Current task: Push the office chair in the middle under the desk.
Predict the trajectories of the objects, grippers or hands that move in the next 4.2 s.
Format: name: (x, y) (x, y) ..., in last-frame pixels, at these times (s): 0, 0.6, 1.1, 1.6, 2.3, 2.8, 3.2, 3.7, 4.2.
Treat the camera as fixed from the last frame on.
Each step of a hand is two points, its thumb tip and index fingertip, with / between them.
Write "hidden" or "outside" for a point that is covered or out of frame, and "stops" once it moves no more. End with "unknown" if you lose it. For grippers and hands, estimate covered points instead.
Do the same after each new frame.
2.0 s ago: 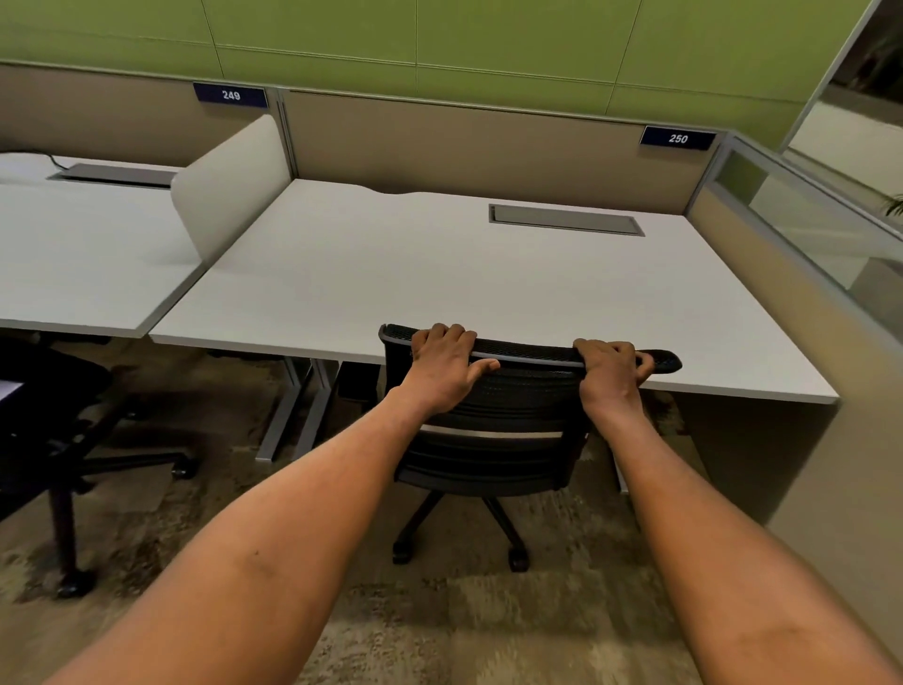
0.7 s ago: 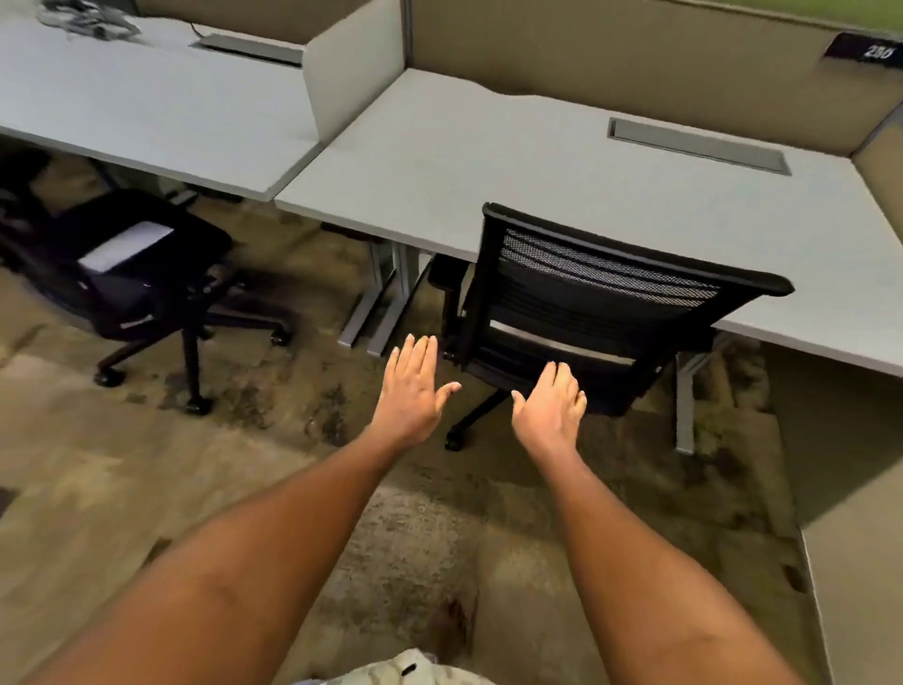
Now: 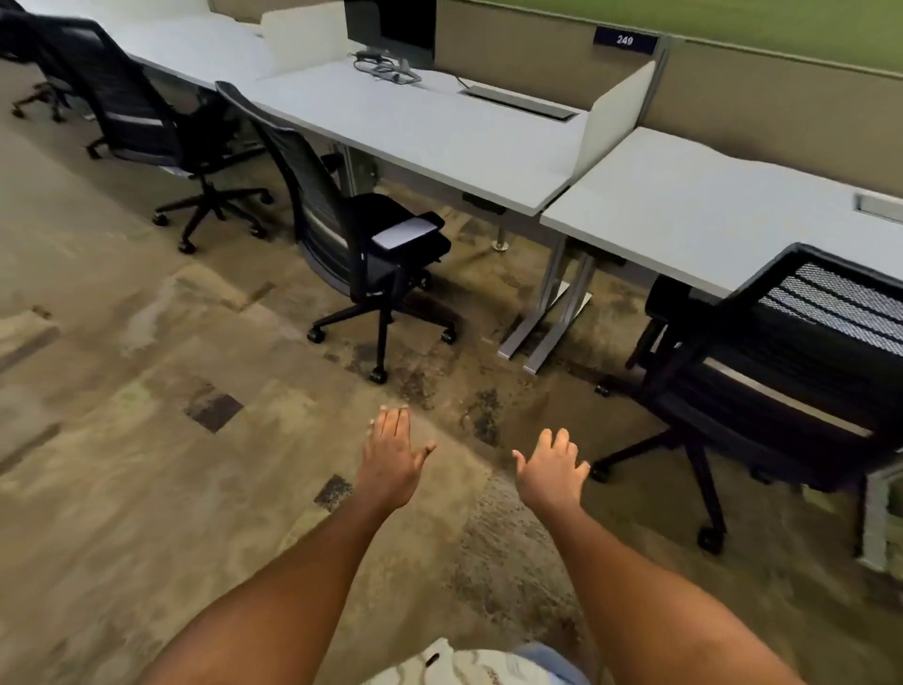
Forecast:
black mesh-back office chair with pale armrest: (356, 247) (356, 247) (356, 247) (356, 247) (356, 247) (346, 236) (341, 235) (320, 232) (300, 216)
left hand: (432, 438)/(402, 404) (239, 398)/(210, 376) (149, 302)/(116, 288) (98, 233)/(82, 217) (175, 129)/(170, 111) (227, 103)/(239, 86) (220, 101)/(241, 103) (202, 110)/(219, 112) (207, 102)/(215, 105)
right hand: (516, 449)/(548, 430) (300, 397)/(330, 370) (181, 292)/(210, 273) (137, 222)/(171, 209) (192, 115)/(219, 93) (249, 131)/(276, 112) (256, 134)/(274, 124) (240, 136)/(251, 131) (235, 109)/(251, 119)

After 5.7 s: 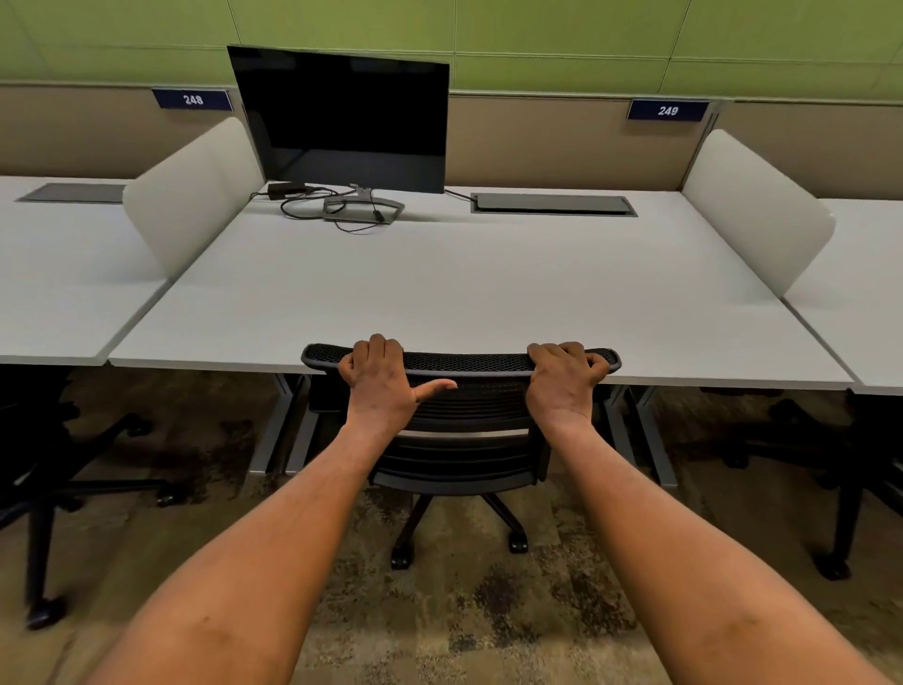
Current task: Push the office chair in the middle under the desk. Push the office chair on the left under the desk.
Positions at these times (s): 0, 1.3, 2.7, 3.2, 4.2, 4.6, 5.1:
black mesh-back office chair with pale armrest: (457, 428) (472, 399) stops
black mesh-back office chair: (28, 441) (28, 441) (28, 441) (28, 441) outside outside outside
left hand: (452, 379)/(394, 367) (314, 573)/(247, 517) outside outside outside outside outside
right hand: (554, 377)/(533, 364) (391, 498)/(426, 442) outside outside outside outside outside

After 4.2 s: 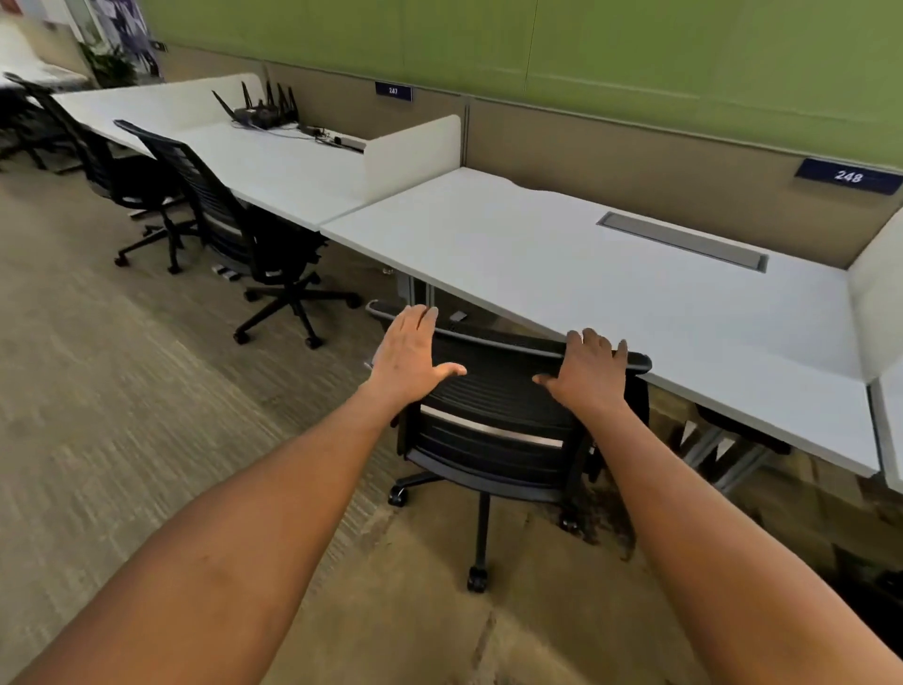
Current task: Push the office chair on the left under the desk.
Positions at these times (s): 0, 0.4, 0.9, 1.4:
black mesh-back office chair: (497, 421) (487, 418) (481, 398) (483, 378)
left hand: (464, 367)/(430, 307) (453, 322)/(426, 301) (443, 295)/(420, 277) (441, 263)/(423, 252)
right hand: (537, 372)/(572, 344) (527, 350)/(548, 344) (510, 327)/(530, 321) (502, 302)/(518, 299)

